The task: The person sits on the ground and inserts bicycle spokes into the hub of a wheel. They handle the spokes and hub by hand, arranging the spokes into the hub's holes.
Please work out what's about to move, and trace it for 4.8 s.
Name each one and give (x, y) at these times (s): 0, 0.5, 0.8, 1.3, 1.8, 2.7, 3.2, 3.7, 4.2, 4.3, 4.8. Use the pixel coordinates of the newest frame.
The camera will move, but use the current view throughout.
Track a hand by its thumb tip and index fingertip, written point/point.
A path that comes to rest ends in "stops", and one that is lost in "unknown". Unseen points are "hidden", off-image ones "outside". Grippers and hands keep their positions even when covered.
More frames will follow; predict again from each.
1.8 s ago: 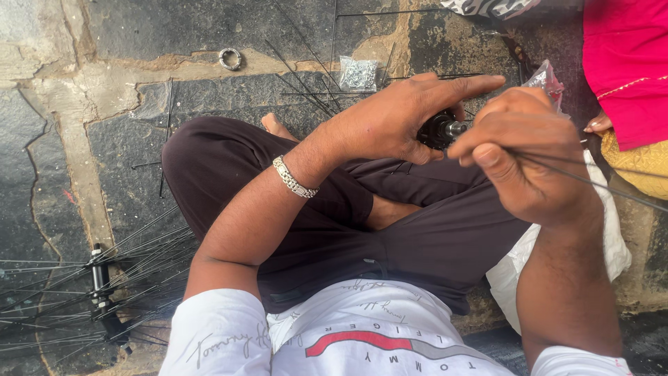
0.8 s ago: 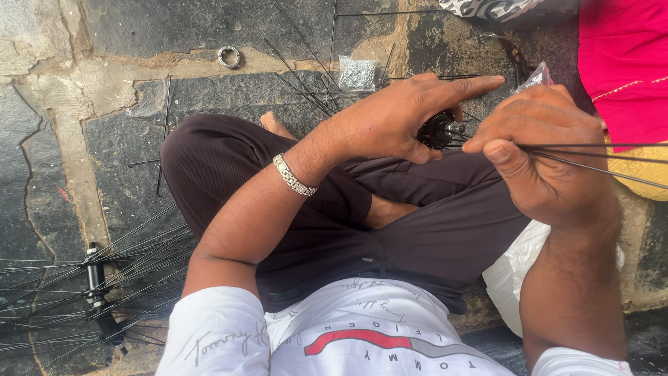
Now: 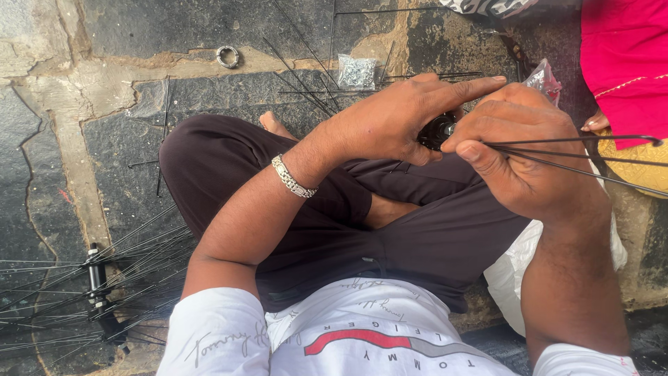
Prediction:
black bicycle hub with spokes: (437, 131) (436, 132) (440, 130) (460, 116) (544, 155) (556, 227) (584, 246) (571, 257) (539, 167) (545, 161) (600, 120)
single black spoke: hidden hidden (582, 133) outside (579, 78) hidden hidden hidden hidden hidden hidden
left hand: (430, 165)/(499, 71) (434, 163)/(500, 71) (438, 161)/(504, 60) (448, 144)/(510, 19) (524, 174)/(575, 18) (589, 285)/outside (607, 306)/outside (609, 329)/outside (512, 192)/(482, 48) (509, 192)/(486, 59) (528, 190)/(476, 46)
right hand: (456, 148)/(454, 145) (444, 161)/(452, 134) (474, 168)/(482, 124) outside/(656, 101) (501, 163)/(560, 93) (495, 251)/(498, 203) (513, 257)/(526, 212) (505, 241)/(510, 217) (589, 214)/(625, 190) (603, 214)/(641, 188) (647, 220)/outside

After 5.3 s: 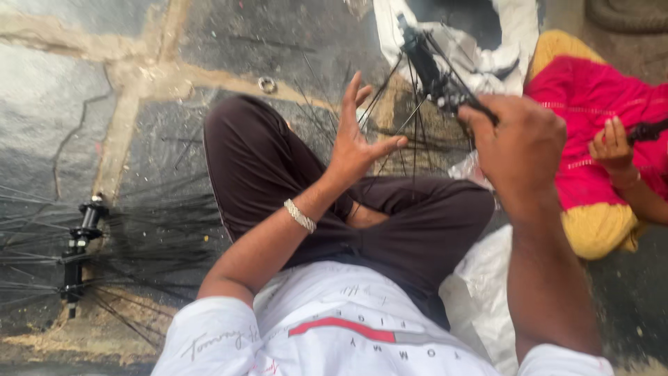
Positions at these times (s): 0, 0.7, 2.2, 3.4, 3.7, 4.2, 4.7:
black bicycle hub with spokes: (426, 65) (418, 84) (440, 75) (417, 120) (424, 117) (413, 128) (416, 126)
left hand: (408, 144)/(358, 75) (415, 121)/(420, 103) (442, 140)/(440, 134) (412, 136)/(415, 132) (413, 146)/(420, 140) (417, 134)/(419, 135) (424, 133)/(430, 125)
right hand: (462, 116)/(475, 107) (464, 128)/(476, 122) (491, 124)/(505, 117) (472, 160)/(483, 154) (474, 157)/(486, 152) (461, 168)/(476, 159) (454, 174)/(468, 163)

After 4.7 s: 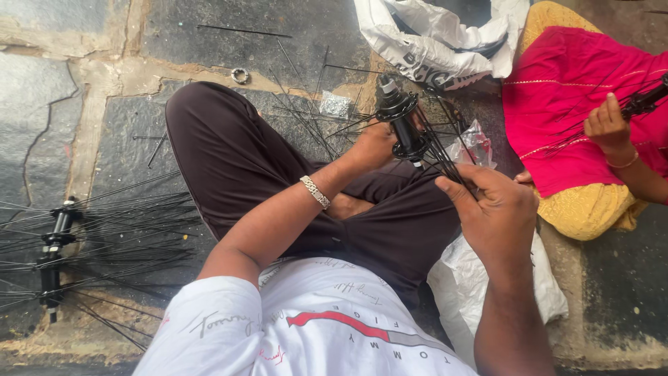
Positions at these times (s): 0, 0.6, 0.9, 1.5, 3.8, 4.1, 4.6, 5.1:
black bicycle hub with spokes: (402, 121) (430, 80) (432, 70) (392, 55) (360, 130) (353, 107) (337, 85) (329, 70)
left hand: (410, 126)/(416, 117) (363, 149)/(343, 129) (376, 160)/(376, 170) (308, 52)/(353, 37) (368, 50)/(363, 59) (357, 17)/(348, 46) outside/(339, 22) outside/(316, 5)
right hand: (443, 180)/(458, 168) (478, 123)/(500, 111) (486, 109)/(505, 91) (425, 118)/(442, 115) (353, 172)/(341, 186) (327, 158)/(326, 174) (317, 159)/(307, 163) (399, 114)/(416, 90)

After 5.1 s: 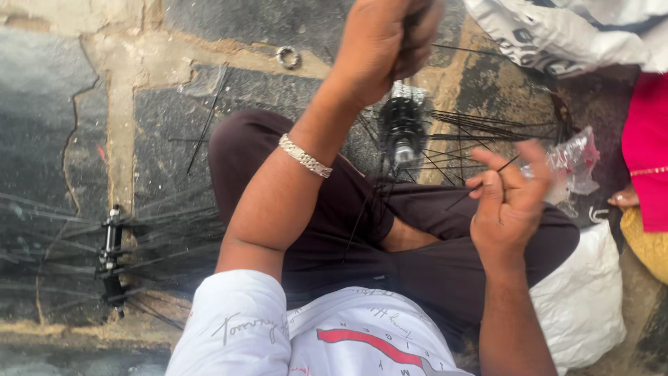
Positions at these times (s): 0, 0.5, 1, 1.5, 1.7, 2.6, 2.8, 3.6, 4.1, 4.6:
black bicycle hub with spokes: (403, 127) (411, 128) (429, 139) (425, 140) (424, 134) (416, 133) (413, 143) (408, 138) (414, 128) (404, 118)
single black spoke: (491, 178) (598, 266) hidden hidden hidden hidden hidden hidden hidden hidden
bundle of black spokes: (488, 124) (488, 124) (488, 124) (481, 138) (479, 144) (523, 120) (515, 123) (468, 144) (472, 174) (460, 195)
left hand: outside/(396, 34) outside/(407, 18) outside/(415, 36) outside/(408, 39) outside/(406, 36) outside/(423, 36) outside/(453, 32) (487, 40)/(488, 37) (463, 19)/outside (459, 14)/(453, 18)
right hand: (491, 170)/(525, 145) (526, 211)/(534, 207) (451, 170)/(486, 136) (473, 155)/(491, 124) (467, 158)/(480, 138) (518, 129)/(516, 117) (513, 134)/(506, 118) (474, 143)/(457, 130) (475, 189)/(475, 183) (464, 244)/(460, 213)

